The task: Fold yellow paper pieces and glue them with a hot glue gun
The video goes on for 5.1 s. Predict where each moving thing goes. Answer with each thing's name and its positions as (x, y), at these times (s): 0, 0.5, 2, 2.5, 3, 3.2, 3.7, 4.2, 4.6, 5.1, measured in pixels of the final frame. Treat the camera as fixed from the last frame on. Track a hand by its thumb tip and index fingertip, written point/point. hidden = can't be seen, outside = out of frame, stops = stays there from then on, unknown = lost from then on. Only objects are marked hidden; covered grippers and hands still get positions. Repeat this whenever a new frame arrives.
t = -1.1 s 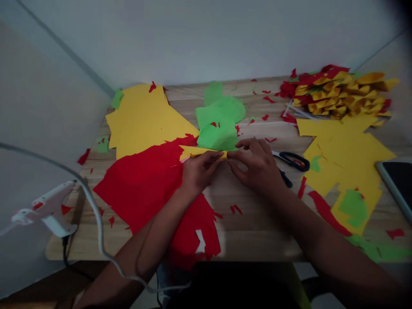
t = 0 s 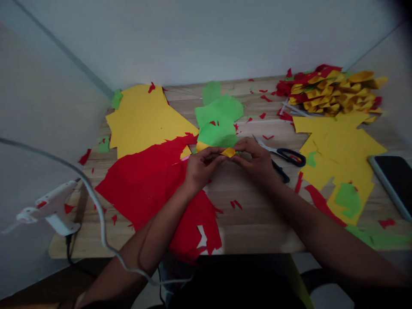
folded yellow paper piece: (225, 152) (228, 154) (228, 151) (234, 152) (228, 176) (224, 164) (222, 169) (223, 177) stops
left hand: (230, 158)/(226, 151) (229, 158)/(226, 152) (213, 156)/(209, 162) (227, 158)/(216, 143) (233, 165)/(227, 144) (226, 155)/(210, 146) (223, 156)/(211, 149) (219, 162)/(215, 156) stops
right hand: (229, 156)/(229, 153) (228, 157)/(228, 156) (245, 142)/(240, 133) (235, 147)/(241, 136) (231, 154)/(231, 142) (227, 156)/(229, 149) (228, 155)/(229, 153) (229, 161)/(229, 157) stops

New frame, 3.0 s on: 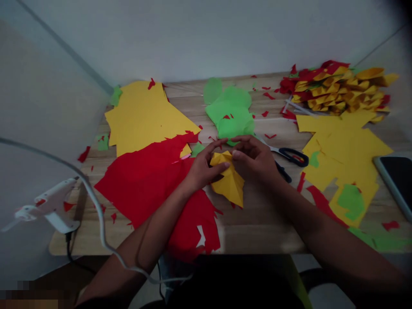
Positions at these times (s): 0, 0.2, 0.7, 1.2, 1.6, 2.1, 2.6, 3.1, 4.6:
folded yellow paper piece: (228, 176) (223, 164) (222, 169) (222, 176) (224, 178) (223, 177) (226, 174) (223, 173) (234, 196)
left hand: (233, 164)/(227, 142) (226, 154)/(209, 145) (223, 155)/(211, 148) (219, 161)/(215, 155) (220, 161)/(218, 158) (218, 159)/(216, 156) (219, 154)/(215, 156) (221, 151)/(216, 152) (234, 180)/(225, 168)
right hand: (231, 153)/(231, 141) (227, 155)/(229, 148) (228, 154)/(229, 152) (229, 160)/(229, 156) (228, 160)/(227, 157) (228, 160)/(228, 156) (227, 154)/(229, 152) (229, 153)/(231, 155) (241, 171)/(243, 164)

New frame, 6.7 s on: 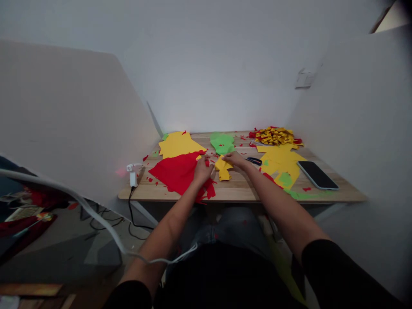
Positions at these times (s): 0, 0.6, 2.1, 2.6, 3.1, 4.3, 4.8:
large red paper sheet: (180, 173) (184, 174) (185, 158) (171, 152) stops
large green paper sheet: (222, 143) (222, 143) (222, 142) (198, 130) (193, 123) (188, 162) (187, 161)
left hand: (215, 163)/(211, 158) (191, 185)/(180, 173) (184, 157)/(183, 154) (192, 148)/(178, 126) (200, 140)/(180, 122) (168, 171)/(168, 160) (164, 162)/(164, 158)
right hand: (220, 158)/(220, 157) (212, 178)/(209, 173) (222, 147)/(224, 143) (200, 117)/(199, 118) (191, 109)/(191, 111) unknown

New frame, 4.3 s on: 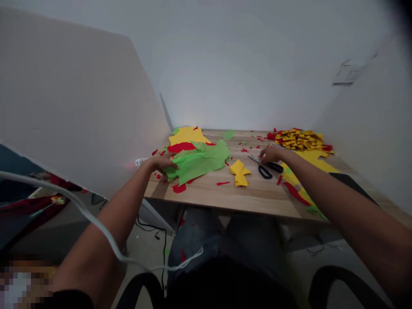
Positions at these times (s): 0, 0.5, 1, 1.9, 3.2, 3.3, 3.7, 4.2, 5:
large green paper sheet: (200, 160) (199, 160) (204, 167) (210, 157) (195, 174) (194, 177) (193, 178) (192, 172) (192, 172)
black-handled scissors: (265, 167) (267, 165) (268, 163) (269, 168) (211, 203) (210, 205) (207, 201) (233, 183) (276, 168)
small green paper cutout: hidden hidden hidden hidden hidden hidden hidden (194, 177) (241, 161)
left hand: (178, 169)/(178, 157) (174, 159)/(175, 155) (183, 185)/(180, 185) (191, 151)/(191, 151) (187, 192)/(182, 188) (186, 193)/(181, 189) (183, 195)/(176, 192) (193, 176)/(192, 172) (238, 164)/(238, 154)

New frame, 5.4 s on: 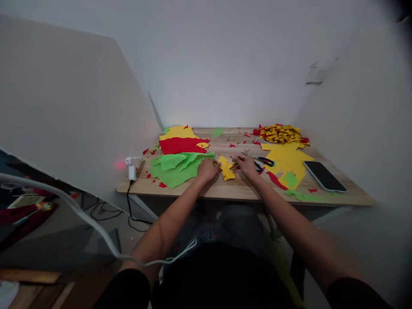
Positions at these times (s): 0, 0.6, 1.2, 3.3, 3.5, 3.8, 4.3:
folded yellow paper piece: (226, 168) (228, 161) (225, 155) (219, 150) stops
left hand: (220, 162)/(218, 162) (224, 159)/(222, 161) (222, 154)/(223, 155) (171, 182)/(171, 183) unknown
right hand: (231, 156)/(231, 159) (236, 165)/(236, 163) (232, 158)/(229, 156) (263, 167)/(265, 160) unknown

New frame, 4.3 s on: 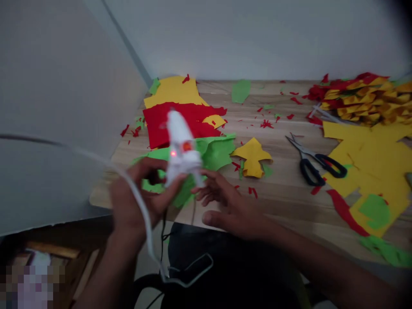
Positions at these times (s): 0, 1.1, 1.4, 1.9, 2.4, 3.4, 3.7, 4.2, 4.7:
white hot glue gun: hidden (256, 134) (256, 135) (255, 135) (262, 136) (284, 160) (289, 166) (285, 162) (302, 159)
small green paper cutout: (267, 169) (264, 163) (260, 163) (260, 165) (260, 160) stops
right hand: (198, 217)/(194, 181) (269, 164)/(268, 165) (265, 164)/(263, 163) (268, 167)/(265, 163) (275, 167)/(269, 156) unknown

